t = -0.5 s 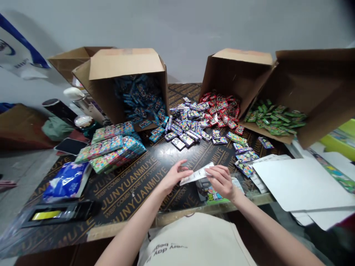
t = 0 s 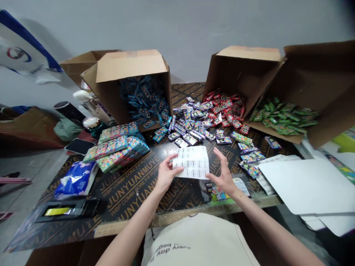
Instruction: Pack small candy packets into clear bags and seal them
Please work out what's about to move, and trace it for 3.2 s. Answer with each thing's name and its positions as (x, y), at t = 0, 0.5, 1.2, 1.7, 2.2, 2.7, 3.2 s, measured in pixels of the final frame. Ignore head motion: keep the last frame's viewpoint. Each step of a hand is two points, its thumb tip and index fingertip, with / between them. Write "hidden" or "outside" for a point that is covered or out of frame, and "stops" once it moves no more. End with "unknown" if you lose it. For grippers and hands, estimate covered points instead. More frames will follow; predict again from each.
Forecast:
white sticker sheet: (191, 163) (194, 165) (199, 168) (199, 166) (200, 171) (201, 178) (211, 176)
left hand: (185, 169)/(178, 156) (182, 166)/(174, 155) (188, 171)/(181, 158) (193, 174)/(190, 163) (191, 168)/(188, 165) (193, 170)/(190, 170) (202, 168)/(199, 169)
right hand: (205, 173)/(212, 153) (203, 165)/(200, 161) (209, 159)/(207, 156) (209, 160)/(207, 157) (208, 165)/(207, 166) (215, 171)/(217, 166) (243, 171)/(245, 168)

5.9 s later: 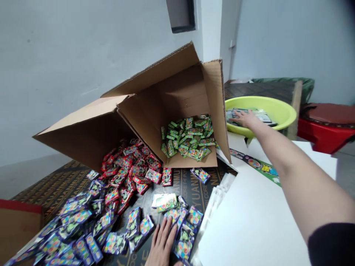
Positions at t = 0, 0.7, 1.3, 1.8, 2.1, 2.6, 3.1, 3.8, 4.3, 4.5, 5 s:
stack of empty printed clear bags: (252, 117) hidden hidden (267, 116) (328, 233) outside outside outside stops
printed clear bag with green edge: hidden hidden hidden hidden (275, 201) outside outside hidden hidden hidden hidden
left hand: (181, 259)/(176, 226) (182, 261)/(177, 227) (182, 261)/(178, 227) (180, 261)/(176, 230) outside/(146, 244) unknown

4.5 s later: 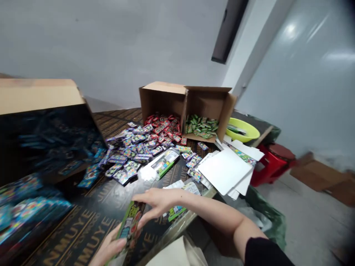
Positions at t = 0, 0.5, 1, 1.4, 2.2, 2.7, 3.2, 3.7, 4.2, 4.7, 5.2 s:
printed clear bag with green edge: (129, 231) (122, 240) (121, 221) (133, 229) (125, 244) (121, 242) outside outside outside outside outside
bunch of blue candy packets: hidden hidden hidden hidden hidden (70, 186) (70, 183) (66, 207) (88, 239) (100, 257) (104, 241)
single blue candy packet: hidden hidden hidden hidden hidden hidden hidden (91, 198) (98, 195) stops
left hand: (135, 230)/(136, 222) (122, 221)/(126, 218) (117, 223)/(119, 220) (133, 228)/(135, 217) (119, 222)/(121, 220) (113, 229)/(119, 227) outside (76, 234)/(80, 227) (111, 240)/(111, 215) (108, 265)/(100, 221) (113, 258)/(99, 217)
right hand: (138, 231)/(135, 215) (125, 212)/(124, 207) (128, 240)/(129, 229) (137, 195)/(133, 198) (131, 212)/(128, 215) (145, 222)/(139, 202) (96, 192)/(81, 179) (89, 213)/(87, 194) (131, 231)/(115, 210) (134, 254)/(119, 225) (131, 245)/(122, 216)

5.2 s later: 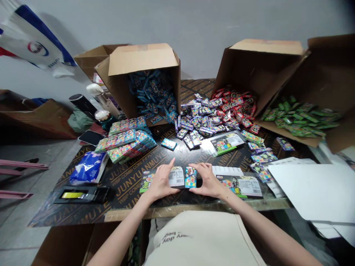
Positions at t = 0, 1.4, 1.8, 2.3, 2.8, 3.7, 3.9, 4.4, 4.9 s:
printed clear bag with green edge: (163, 180) (170, 172) (178, 166) (177, 169) (174, 167) (177, 165) (181, 166) (185, 163) (180, 166)
bunch of blue candy packets: (191, 177) (197, 171) hidden hidden hidden hidden hidden hidden hidden
bunch of red candy packets: hidden hidden hidden (231, 113) (207, 151) (200, 165) (205, 155) (201, 160) hidden
left hand: (179, 188)/(176, 159) (184, 181)/(183, 153) (187, 174)/(181, 147) (186, 179)/(184, 154) (209, 158)/(205, 148) (182, 173)/(182, 150) (185, 175)/(185, 150) (190, 172)/(186, 147) (189, 174)/(193, 154)
right hand: (192, 189)/(189, 167) (196, 180)/(186, 159) (196, 162)/(193, 148) (229, 117)/(231, 109) (212, 156)/(204, 138) (205, 176)/(202, 153) (206, 168)/(207, 148) (207, 167)/(204, 149) (246, 133)/(265, 125)

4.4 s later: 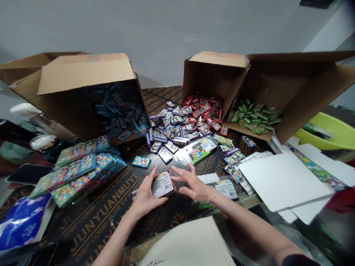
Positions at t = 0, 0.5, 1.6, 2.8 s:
printed clear bag with green edge: (156, 188) (151, 192) (156, 205) (150, 212)
bunch of green candy packets: (223, 140) (219, 140) (177, 194) (177, 202)
left hand: (164, 196)/(156, 168) (165, 197)/(166, 173) (166, 216)/(161, 179) (160, 221)/(164, 189)
right hand: (179, 188)/(174, 168) (216, 139)/(230, 129) (184, 206)/(158, 188) (183, 211)/(156, 199)

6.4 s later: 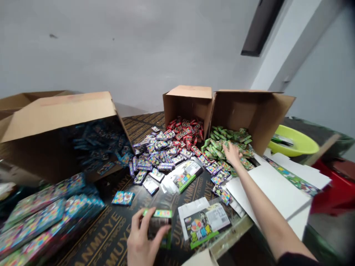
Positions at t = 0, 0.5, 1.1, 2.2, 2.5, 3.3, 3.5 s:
printed clear bag with green edge: (158, 227) (155, 256) outside outside outside outside outside
left hand: (162, 221)/(155, 208) (139, 229)/(140, 223) (142, 253)/(142, 259) (144, 264)/(146, 262) (142, 264)/(148, 258) (144, 263)/(154, 246) (144, 263)/(152, 252)
right hand: (223, 144)/(226, 142) (162, 209)/(155, 210) (165, 225)/(158, 226) (158, 248)/(152, 250) (189, 204)/(185, 197) (189, 207)/(188, 209) (184, 204)/(186, 205)

